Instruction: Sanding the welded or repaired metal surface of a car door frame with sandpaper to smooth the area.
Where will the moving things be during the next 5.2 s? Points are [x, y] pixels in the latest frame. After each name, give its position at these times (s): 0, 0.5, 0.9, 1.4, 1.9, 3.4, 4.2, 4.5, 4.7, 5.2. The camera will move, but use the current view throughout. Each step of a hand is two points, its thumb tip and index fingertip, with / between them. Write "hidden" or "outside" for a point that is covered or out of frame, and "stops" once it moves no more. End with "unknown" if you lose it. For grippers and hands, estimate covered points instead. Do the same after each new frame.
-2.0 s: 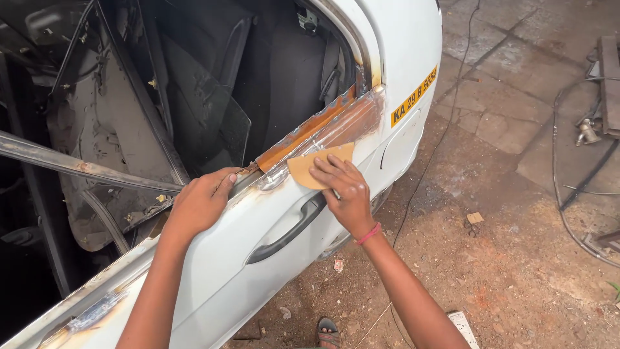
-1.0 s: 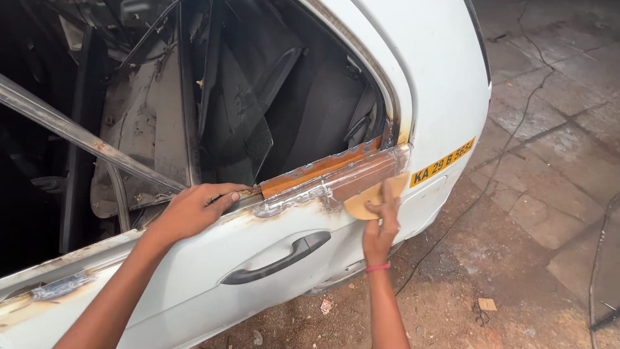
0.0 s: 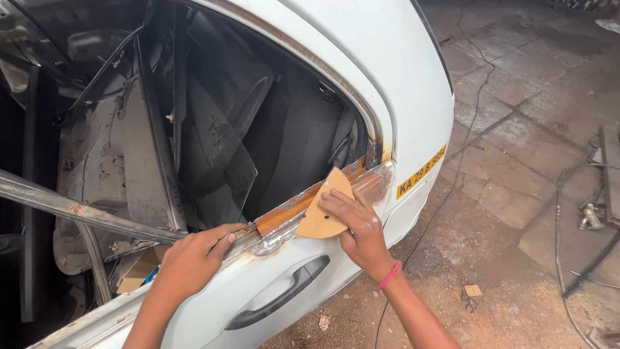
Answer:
folded tan sandpaper disc: [325, 206] [347, 154] [348, 144] [352, 130] [347, 155] [392, 210] [307, 238] [312, 202] [237, 282] [257, 255]
left hand: [234, 238]/[243, 231] [231, 236]/[241, 230] [230, 237]/[239, 233] [228, 238]/[238, 232] [228, 233]/[239, 225] [123, 278]/[119, 281] [122, 278]/[113, 280] [121, 267]/[117, 285] [123, 269]/[119, 284] [137, 278]/[135, 287]
right hand: [350, 223]/[330, 205] [354, 161]/[366, 157] [361, 148]/[371, 151] [365, 141]/[368, 143] [350, 168]/[358, 170] [387, 218]/[392, 220] [325, 249]/[321, 217] [300, 241]/[298, 215] [265, 275]/[256, 262] [266, 272]/[256, 254]

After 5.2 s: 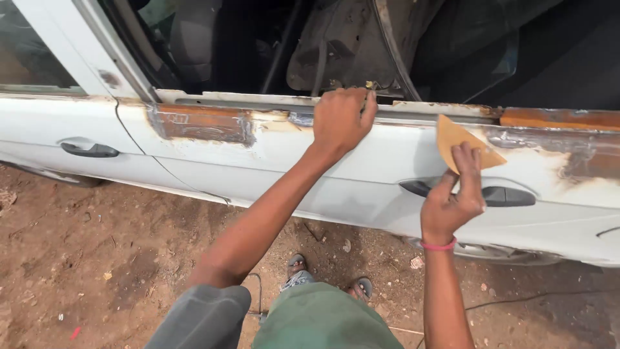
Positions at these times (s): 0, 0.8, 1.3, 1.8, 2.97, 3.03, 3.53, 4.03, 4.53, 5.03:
folded tan sandpaper disc: [464, 147] [361, 134] [275, 127] [309, 120] [294, 133] [301, 134] [290, 132] [277, 130] [288, 125] [349, 125]
left hand: [365, 101]/[355, 109] [178, 93]/[172, 71] [199, 93]/[201, 81] [231, 81]/[241, 81] [271, 142]/[281, 124] [274, 143]/[285, 126] [269, 131]/[280, 117] [275, 133]/[284, 116] [261, 126]/[270, 109] [322, 133]/[333, 120]
right hand: [459, 168]/[466, 145] [356, 160]/[352, 134] [281, 147]/[281, 124] [298, 143]/[294, 123] [303, 146]/[293, 124] [309, 146]/[302, 125] [296, 149]/[288, 125] [297, 142]/[288, 120] [295, 144]/[288, 120] [338, 152]/[336, 121]

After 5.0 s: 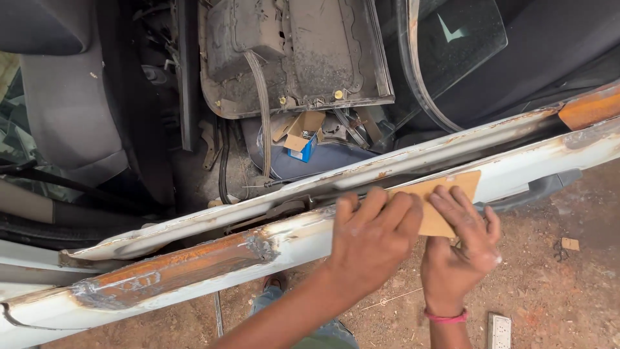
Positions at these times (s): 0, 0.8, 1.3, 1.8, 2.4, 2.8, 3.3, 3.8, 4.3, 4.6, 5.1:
folded tan sandpaper disc: [433, 204] [361, 220] [397, 205] [373, 222] [404, 221] [438, 217] [430, 249] [460, 214] [458, 200] [335, 225] [343, 230]
left hand: [401, 226]/[407, 204] [332, 245]/[339, 214] [355, 234]/[359, 220] [341, 248]/[349, 225] [367, 243]/[381, 227] [401, 253]/[408, 240] [209, 281]/[200, 255] [182, 207]/[179, 203] [176, 202]/[168, 195] [183, 189]/[181, 186] [183, 211]/[177, 218]
right hand: [422, 236]/[413, 204] [382, 243]/[362, 217] [389, 224]/[378, 202] [382, 236]/[365, 219] [411, 237]/[396, 218] [442, 231]/[423, 211] [427, 268]/[439, 267] [465, 224]/[467, 205] [420, 206]/[424, 191] [341, 243]/[338, 216] [359, 221]/[362, 209]

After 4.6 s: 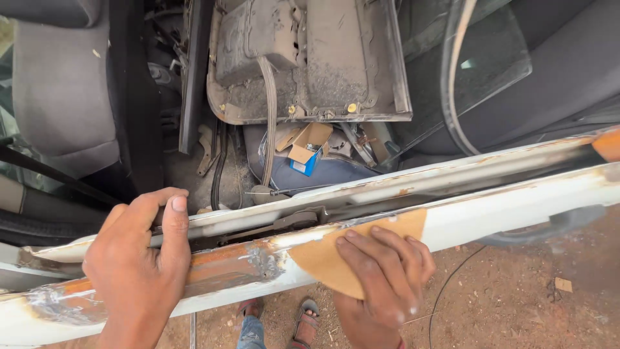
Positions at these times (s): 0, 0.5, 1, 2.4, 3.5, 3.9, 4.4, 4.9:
folded tan sandpaper disc: [356, 248] [367, 254] [426, 243] [460, 258] [296, 265] [256, 282] [182, 311] [205, 321]
left hand: [180, 195]/[178, 192] [180, 223]/[170, 231] [179, 218]/[165, 237] [187, 218]/[174, 237] outside [73, 305]/[68, 283] [34, 319]/[59, 316] [139, 292]/[151, 239]
right hand: [361, 269]/[361, 238] [385, 245]/[392, 232] [383, 241]/[390, 231] [449, 272]/[463, 246] [265, 284]/[243, 257] [236, 294]/[221, 270] [181, 332]/[159, 304] [191, 343]/[205, 315]

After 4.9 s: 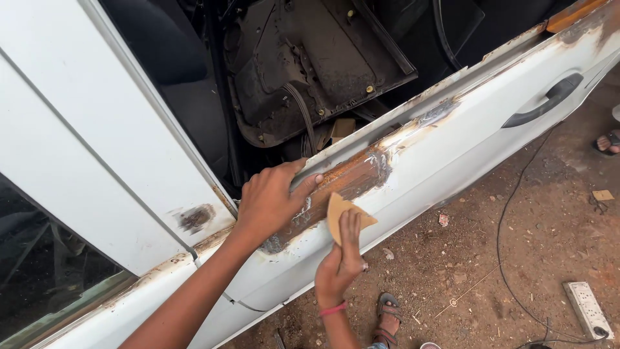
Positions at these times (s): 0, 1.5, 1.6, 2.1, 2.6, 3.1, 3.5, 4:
folded tan sandpaper disc: [346, 218] hidden [353, 176] [393, 156] [365, 177] [377, 165] [338, 189] [347, 184]
left hand: [321, 173]/[306, 157] [304, 156]/[297, 157] [318, 146]/[311, 142] [311, 165]/[309, 161] [310, 164]/[310, 165] [294, 151]/[303, 149] [324, 227]/[334, 197] [338, 214]/[343, 185]
right hand: [341, 240]/[346, 211] [357, 191]/[360, 163] [345, 204]/[353, 173] [378, 190]/[388, 159] [371, 198]/[368, 167] [388, 183]/[367, 168] [349, 214]/[335, 189] [372, 186]/[354, 172]

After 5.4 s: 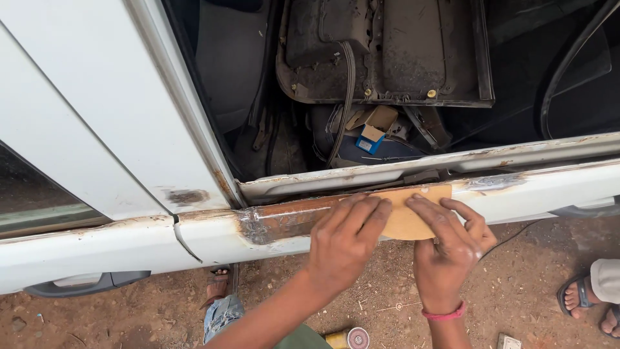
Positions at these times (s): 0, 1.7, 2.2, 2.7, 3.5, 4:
folded tan sandpaper disc: [408, 210] [338, 196] [297, 212] [264, 224] [362, 219] [394, 221]
right hand: [429, 228]/[411, 199] [335, 212]/[333, 202] [314, 216]/[313, 207] [291, 227]/[290, 216] [372, 247]/[359, 214] [409, 237]/[397, 212]

